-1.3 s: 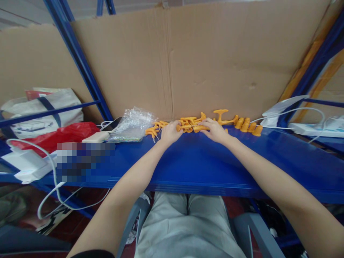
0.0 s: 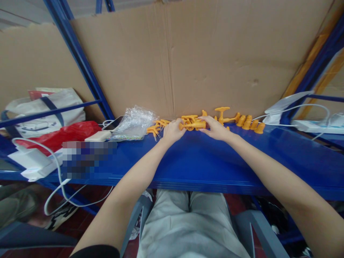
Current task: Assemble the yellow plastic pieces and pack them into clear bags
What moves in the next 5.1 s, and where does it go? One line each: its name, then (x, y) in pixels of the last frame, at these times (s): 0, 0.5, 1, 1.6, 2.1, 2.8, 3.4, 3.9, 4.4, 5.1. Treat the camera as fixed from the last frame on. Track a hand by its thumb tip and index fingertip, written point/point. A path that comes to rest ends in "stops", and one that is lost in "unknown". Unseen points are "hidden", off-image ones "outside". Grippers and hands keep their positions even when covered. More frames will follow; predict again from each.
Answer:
yellow T-handle corkscrew: (182, 126) (181, 127) (182, 127) (181, 126) (182, 125) (182, 125) (182, 125) (190, 113) (192, 113) (188, 116)
yellow plastic sleeve: (200, 125) (197, 125) (198, 124) (198, 123) (199, 123) (199, 122) (199, 122) (206, 115) (197, 124) (194, 123)
left hand: (182, 128)/(183, 124) (185, 128)/(183, 124) (185, 128)/(183, 124) (185, 126)/(182, 125) (187, 125)/(184, 122) (187, 125)/(183, 123) (187, 125)/(184, 122) (183, 123)/(180, 113) (171, 135)/(169, 133) (168, 129)/(168, 128)
right hand: (199, 129)/(195, 119) (200, 125)/(200, 123) (200, 127)/(201, 122) (199, 127)/(202, 122) (203, 115)/(207, 128) (201, 122)/(202, 122) (202, 118)/(206, 125) (207, 112)/(211, 118) (199, 120)/(199, 114) (197, 128)/(194, 120)

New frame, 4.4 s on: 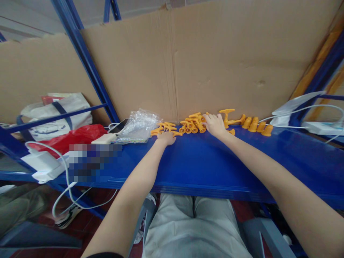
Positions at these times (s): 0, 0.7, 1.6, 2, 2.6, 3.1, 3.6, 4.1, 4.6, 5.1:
yellow T-handle corkscrew: (176, 134) (178, 131) (176, 143) (176, 144) (182, 137) (185, 132) (186, 132) (189, 128) stops
yellow plastic sleeve: hidden hidden (245, 125) (240, 129) (227, 126) (214, 124) (207, 127) (203, 127) stops
left hand: (175, 137)/(173, 135) (172, 131)/(172, 131) (185, 130)/(178, 140) (188, 134)/(178, 142) (184, 138)/(184, 138) (185, 132)/(185, 131) (187, 134)/(187, 133) (190, 128)/(191, 127) stops
right hand: (203, 122)/(202, 116) (201, 130)/(198, 122) (244, 124)/(247, 121) (240, 124)/(241, 122) unknown

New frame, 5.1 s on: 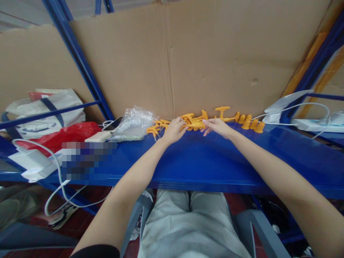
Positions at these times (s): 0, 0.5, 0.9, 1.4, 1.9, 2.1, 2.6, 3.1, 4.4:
yellow T-handle corkscrew: (185, 125) (186, 125) (186, 125) (186, 125) (192, 114) (201, 110) (190, 113) (194, 118) (194, 118)
yellow plastic sleeve: (198, 125) (199, 125) (199, 125) (199, 123) (206, 115) (211, 114) (197, 126) (200, 128) (200, 128)
yellow T-handle corkscrew: hidden hidden hidden hidden hidden hidden (168, 126) (170, 134) (177, 136)
left hand: (186, 127)/(186, 127) (187, 126)/(188, 126) (187, 126)/(188, 126) (188, 126)/(188, 126) (178, 123)/(181, 115) (164, 133)/(167, 128) (166, 134)/(172, 130) (170, 136)/(172, 135) (172, 138)/(175, 135)
right hand: (199, 120)/(202, 127) (201, 116)/(203, 129) (200, 120)/(203, 126) (201, 118)/(200, 124) (207, 114)/(208, 114) (206, 116)/(206, 111) (200, 122)/(194, 116) (218, 114)/(214, 110) (236, 124)/(237, 123)

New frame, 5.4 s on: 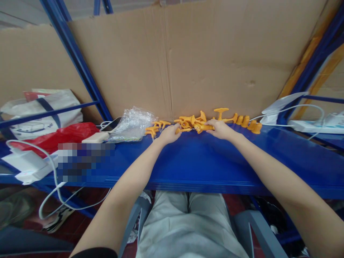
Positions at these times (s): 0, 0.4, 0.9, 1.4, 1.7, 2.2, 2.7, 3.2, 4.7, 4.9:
yellow T-handle corkscrew: (179, 130) (180, 130) (180, 130) (182, 131) (181, 129) (181, 129) (181, 128) (181, 128) (212, 114) (212, 117)
yellow plastic sleeve: (207, 128) (204, 128) (203, 127) (200, 129) (200, 128) (197, 127) (198, 127) (199, 126) (222, 117) (217, 125)
yellow corkscrew with sleeve: (220, 113) (220, 113) (220, 113) (220, 113) (220, 113) (220, 113) (220, 113) (220, 113) (227, 112) (231, 113)
left hand: (179, 132)/(180, 129) (182, 132)/(182, 128) (181, 132)/(182, 129) (184, 133)/(185, 128) (186, 131)/(184, 127) (186, 130)/(183, 127) (187, 130)/(183, 126) (187, 129)/(183, 126) (161, 137)/(166, 132) (163, 136)/(167, 133)
right hand: (206, 130)/(202, 126) (204, 130)/(199, 127) (203, 130)/(199, 127) (199, 131)/(194, 128) (200, 132)/(195, 125) (199, 127)/(201, 130) (200, 129)/(203, 126) (199, 121)/(205, 131) (217, 119)/(221, 113) (214, 126)/(216, 123)

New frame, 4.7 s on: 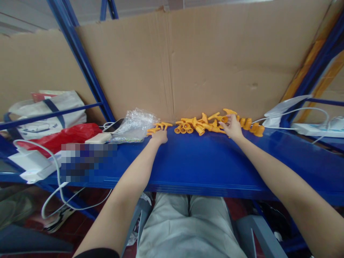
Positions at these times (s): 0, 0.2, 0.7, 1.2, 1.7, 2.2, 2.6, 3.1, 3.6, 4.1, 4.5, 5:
yellow plastic sleeve: (224, 120) (219, 127) (215, 128) (216, 127) (216, 127) (216, 127) hidden hidden hidden hidden hidden hidden
yellow T-handle corkscrew: hidden hidden (164, 127) (162, 134) (170, 135) (181, 140) (180, 132) (183, 133) (186, 130) (184, 130) (185, 128) (186, 126)
yellow plastic sleeve: hidden hidden hidden (260, 132) (255, 127) (232, 129) (211, 130) (203, 129) (202, 130) (201, 130) (200, 128) (200, 125)
yellow corkscrew with sleeve: (230, 114) (233, 116) (234, 123) stops
left hand: (163, 138)/(167, 134) (164, 138)/(168, 134) (165, 134)/(169, 132) (160, 134)/(162, 133) (171, 124)/(171, 128) (178, 142)/(180, 143) (176, 135)/(181, 136) (178, 135)/(184, 135) (186, 131)/(190, 130) (186, 131)/(189, 130) (185, 128)/(187, 128) (186, 127)/(189, 125)
right hand: (219, 121)/(223, 116) (216, 128)/(218, 125) (213, 130)/(216, 121) (220, 123)/(224, 114) (251, 128)/(260, 122) unknown

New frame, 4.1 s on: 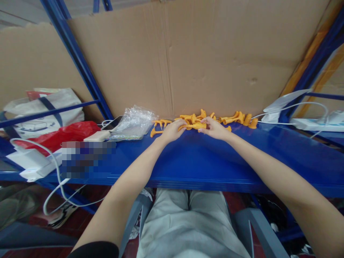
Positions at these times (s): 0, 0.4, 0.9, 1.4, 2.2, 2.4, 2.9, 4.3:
right hand: (198, 129)/(197, 124) (198, 128)/(201, 121) (199, 114)/(202, 119) (200, 120)/(203, 124) (201, 119)/(204, 121) (202, 123)/(206, 122) (200, 125)/(205, 122) (196, 127)/(195, 118)

